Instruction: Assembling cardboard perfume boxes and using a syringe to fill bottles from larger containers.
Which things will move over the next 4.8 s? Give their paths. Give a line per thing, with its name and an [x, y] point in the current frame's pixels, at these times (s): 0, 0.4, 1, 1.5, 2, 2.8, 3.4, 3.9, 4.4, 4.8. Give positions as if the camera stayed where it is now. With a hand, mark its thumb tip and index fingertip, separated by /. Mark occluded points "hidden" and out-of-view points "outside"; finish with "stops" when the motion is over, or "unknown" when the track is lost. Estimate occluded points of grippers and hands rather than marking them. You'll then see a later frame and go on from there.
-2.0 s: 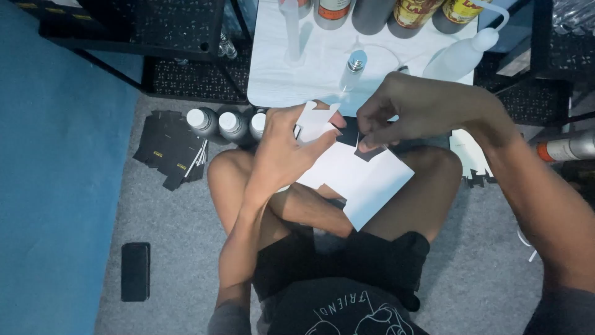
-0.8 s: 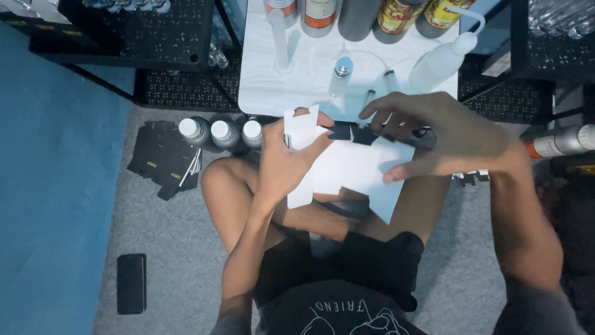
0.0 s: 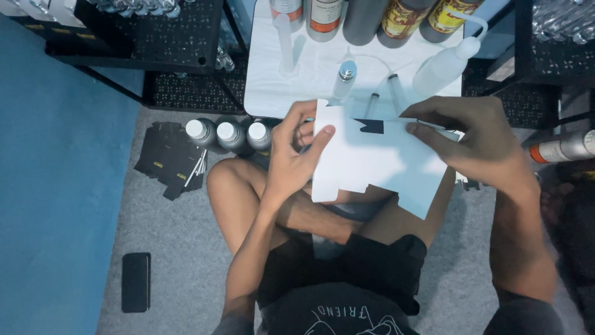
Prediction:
black and white cardboard perfume box: [379, 156] [384, 159] [389, 159] [389, 165] [389, 165] [387, 155] [382, 157] [387, 162] [394, 169] [382, 180]
left hand: [331, 132]/[326, 109] [337, 131]/[337, 122] [333, 136]/[344, 128] [341, 139]/[344, 125] [343, 138]/[347, 138] [331, 127]/[338, 122] [339, 127]/[338, 130] [345, 139]/[353, 132] [354, 155]/[356, 151] [349, 174]/[360, 165]
right hand: [417, 130]/[410, 114] [424, 131]/[419, 115] [431, 124]/[430, 110] [429, 131]/[428, 118] [424, 138]/[418, 125] [433, 125]/[429, 112] [423, 135]/[416, 123] [425, 135]/[419, 125] [425, 145]/[418, 136] [395, 157]/[389, 153]

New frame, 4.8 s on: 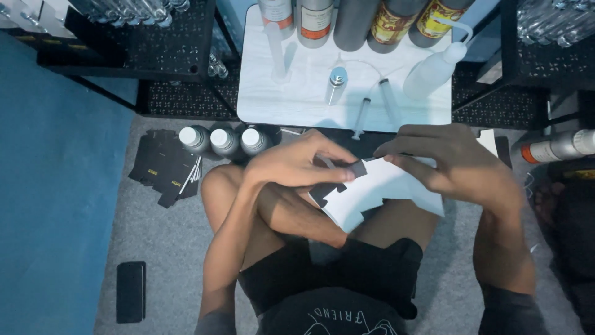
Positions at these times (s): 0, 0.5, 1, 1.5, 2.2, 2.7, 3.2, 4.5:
black and white cardboard perfume box: [379, 183] [386, 171] [382, 163] [381, 158] [378, 152] [381, 151] [383, 136] [358, 159]
left hand: [347, 178]/[358, 169] [358, 161]/[363, 160] [347, 146]/[357, 149] [344, 141]/[355, 143] [343, 133]/[340, 141] [348, 137]/[353, 139] [342, 126]/[356, 100] [342, 128]/[349, 122]
right hand: [393, 161]/[387, 157] [410, 146]/[402, 138] [402, 132]/[395, 125] [400, 124]/[396, 118] [396, 118]/[392, 104] [400, 115]/[393, 102] [417, 100]/[415, 88] [368, 124]/[362, 120]

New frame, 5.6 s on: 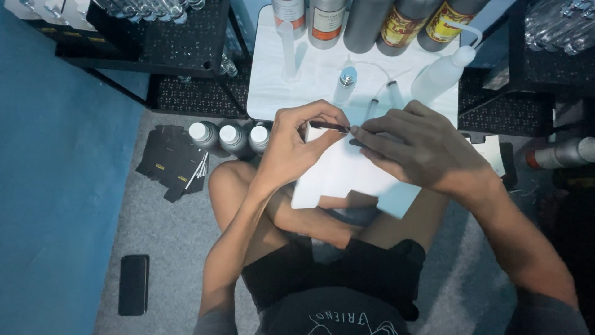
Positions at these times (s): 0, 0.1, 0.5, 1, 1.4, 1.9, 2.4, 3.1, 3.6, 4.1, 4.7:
black and white cardboard perfume box: [351, 169] [348, 167] [365, 168] [363, 170] [363, 169] [361, 173] [360, 167] [360, 164] [361, 168] [358, 169] [356, 164]
left hand: [342, 132]/[347, 127] [338, 134]/[345, 125] [336, 143]/[350, 132] [342, 136]/[349, 120] [348, 136]/[345, 117] [346, 135]/[347, 120] [343, 134]/[342, 112] [343, 129]/[339, 107] [342, 129]/[340, 101] [346, 137]/[339, 106] [343, 132]/[332, 105]
right hand: [370, 147]/[360, 132] [372, 167]/[360, 145] [376, 134]/[365, 127] [374, 134]/[369, 124] [373, 136]/[370, 128] [374, 142]/[368, 135] [374, 134]/[367, 125] [377, 135]/[364, 124] [378, 135]/[365, 124] [373, 139]/[365, 130] [373, 137]/[367, 132]

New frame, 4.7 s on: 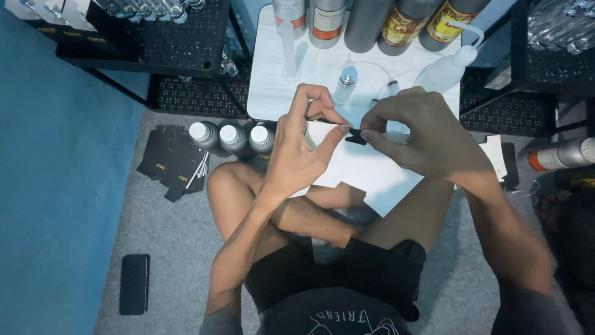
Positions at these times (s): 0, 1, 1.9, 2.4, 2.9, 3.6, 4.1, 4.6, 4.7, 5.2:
black and white cardboard perfume box: [355, 164] [345, 155] [342, 160] [342, 161] [341, 163] [342, 158] [343, 162] [346, 161] [348, 159] [350, 156]
left hand: [342, 132]/[331, 105] [321, 120]/[303, 96] [315, 128]/[298, 115] [313, 130]/[294, 115] [311, 133]/[295, 120] [312, 133]/[296, 123] [330, 139]/[313, 135] [328, 138]/[320, 144] [338, 146]/[323, 135] [349, 176]/[329, 147]
right hand: [373, 137]/[367, 132] [377, 155]/[369, 127] [369, 141]/[368, 111] [381, 131]/[373, 127] [383, 133]/[382, 131] [375, 158]/[381, 120] [375, 150]/[369, 125] [377, 155]/[373, 130] [377, 150]/[371, 128] [377, 155]/[379, 128]

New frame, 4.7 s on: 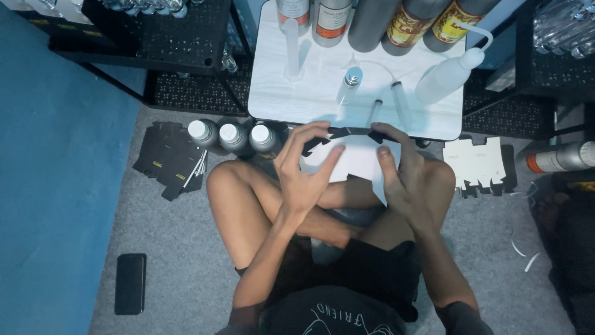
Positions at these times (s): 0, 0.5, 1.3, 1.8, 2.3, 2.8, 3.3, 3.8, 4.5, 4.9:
black and white cardboard perfume box: [353, 158] [356, 155] [361, 174] [355, 170] [356, 163] [356, 151] [355, 151] [356, 153] [354, 162] [353, 165]
left hand: [344, 144]/[329, 133] [355, 175]/[335, 146] [362, 217]/[347, 163] [378, 200]/[338, 158] [372, 187]/[342, 143] [350, 152]/[351, 117] [347, 155]/[340, 119] [344, 161]/[348, 126] [349, 174]/[355, 145] [340, 179]/[350, 152]
right hand: [383, 149]/[377, 126] [383, 154]/[385, 127] [366, 178]/[380, 140] [372, 182]/[373, 144] [359, 176]/[371, 147] [364, 150]/[369, 126] [354, 155]/[368, 123] [351, 159]/[365, 132] [357, 176]/[363, 154] [363, 174]/[370, 152]

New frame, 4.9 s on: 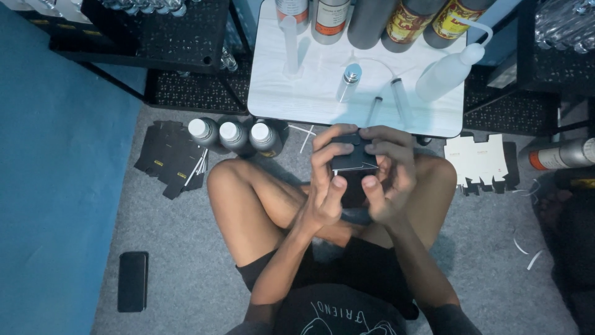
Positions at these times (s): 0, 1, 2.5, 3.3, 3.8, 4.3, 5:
black and white cardboard perfume box: [353, 163] [352, 163] [342, 165] [338, 165] [337, 165] [341, 164] [346, 170]
left hand: [341, 177]/[351, 150] [345, 176]/[340, 145] [335, 181]/[339, 148] [324, 177]/[329, 144] [329, 178]/[332, 146] [337, 176]/[341, 144] [330, 156]/[336, 111]
right hand: [364, 172]/[371, 150] [367, 160]/[362, 136] [359, 164]/[350, 145] [354, 156]/[343, 148] [353, 157]/[338, 148] [356, 167]/[355, 150] [347, 159]/[339, 123]

